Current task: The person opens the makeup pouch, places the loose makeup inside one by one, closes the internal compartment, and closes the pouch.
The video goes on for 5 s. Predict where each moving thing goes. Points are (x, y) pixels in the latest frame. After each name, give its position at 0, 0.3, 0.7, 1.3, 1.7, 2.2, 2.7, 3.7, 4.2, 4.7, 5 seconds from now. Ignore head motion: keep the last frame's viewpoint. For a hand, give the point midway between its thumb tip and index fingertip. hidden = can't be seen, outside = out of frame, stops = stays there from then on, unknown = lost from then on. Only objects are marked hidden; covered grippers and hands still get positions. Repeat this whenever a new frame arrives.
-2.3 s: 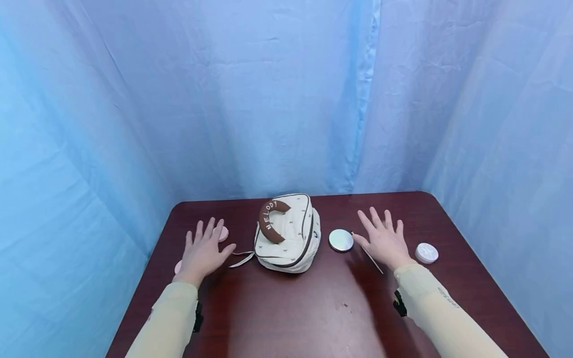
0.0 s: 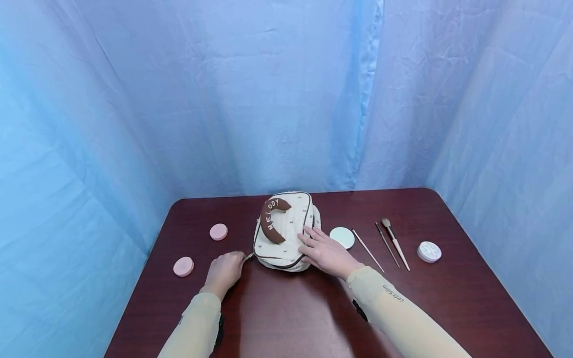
left hand: (244, 262) (243, 261) (244, 267) (246, 275) (252, 282) (265, 284) (273, 286) (290, 284) (296, 283) (303, 279) (305, 278)

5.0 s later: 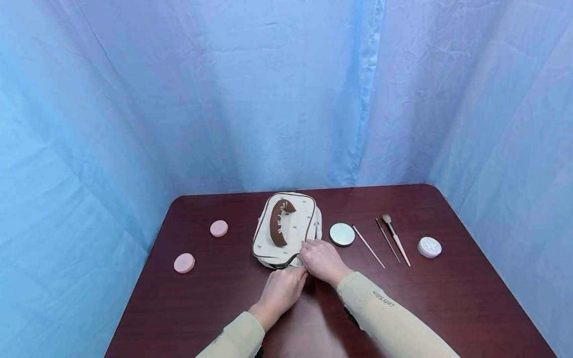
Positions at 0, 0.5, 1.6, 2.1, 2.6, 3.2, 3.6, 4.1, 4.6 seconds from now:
left hand: (307, 275) (304, 278) (259, 257) (251, 245) (253, 247) stops
right hand: (304, 255) (303, 257) (304, 251) (307, 266) (304, 281) (299, 292) (301, 288) (303, 286) (310, 281)

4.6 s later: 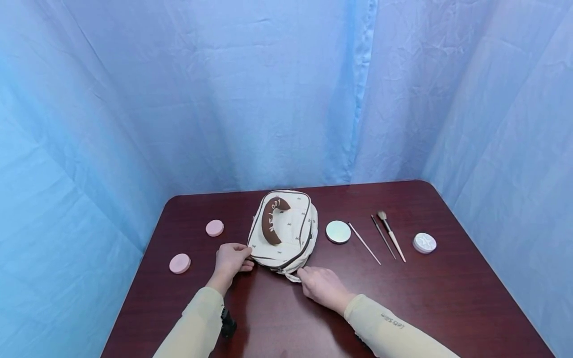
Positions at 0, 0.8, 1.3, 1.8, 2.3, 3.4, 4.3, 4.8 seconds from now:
left hand: (253, 248) (251, 248) (246, 247) (245, 246) (245, 242) (288, 269) (279, 265) (275, 267)
right hand: (306, 279) (313, 270) (323, 263) (329, 256) stops

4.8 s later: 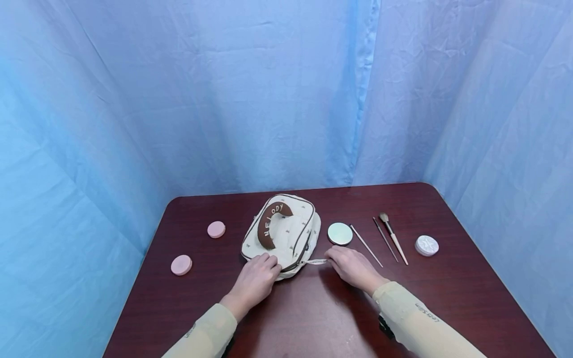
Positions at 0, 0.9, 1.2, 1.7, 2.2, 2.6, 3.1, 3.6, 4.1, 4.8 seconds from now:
left hand: (276, 270) (262, 270) (257, 269) (254, 268) (247, 267) (243, 265) (237, 262) (237, 262) (242, 263) (279, 260)
right hand: (327, 260) (331, 257) (332, 257) (333, 256) (336, 256) (340, 256) (343, 256) stops

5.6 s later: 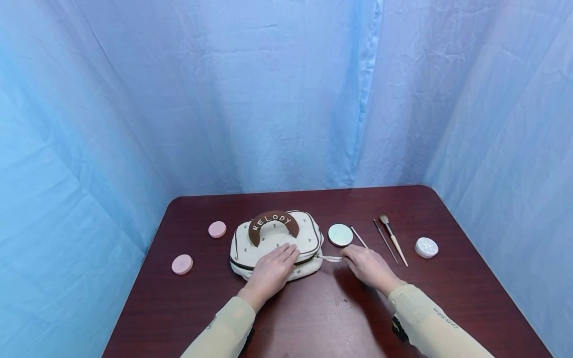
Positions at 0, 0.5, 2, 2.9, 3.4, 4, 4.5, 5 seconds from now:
cream makeup pouch with brown handle: (277, 246) (277, 247) (276, 249) (274, 253) (274, 256) stops
left hand: (299, 258) (296, 258) (288, 263) (284, 268) (281, 273) (283, 274) (308, 271) (308, 274)

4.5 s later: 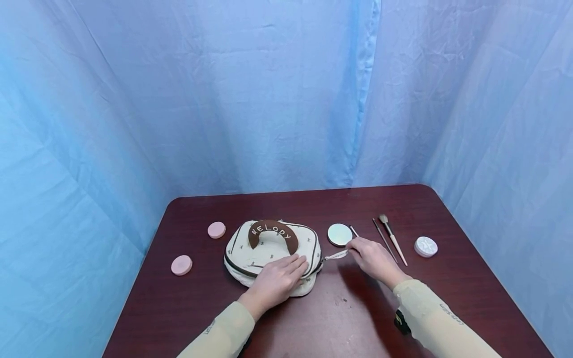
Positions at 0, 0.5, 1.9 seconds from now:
cream makeup pouch with brown handle: (273, 257) (274, 258) (283, 266)
left hand: (308, 271) (308, 274) (308, 300)
right hand: (349, 249) (347, 247) (342, 223)

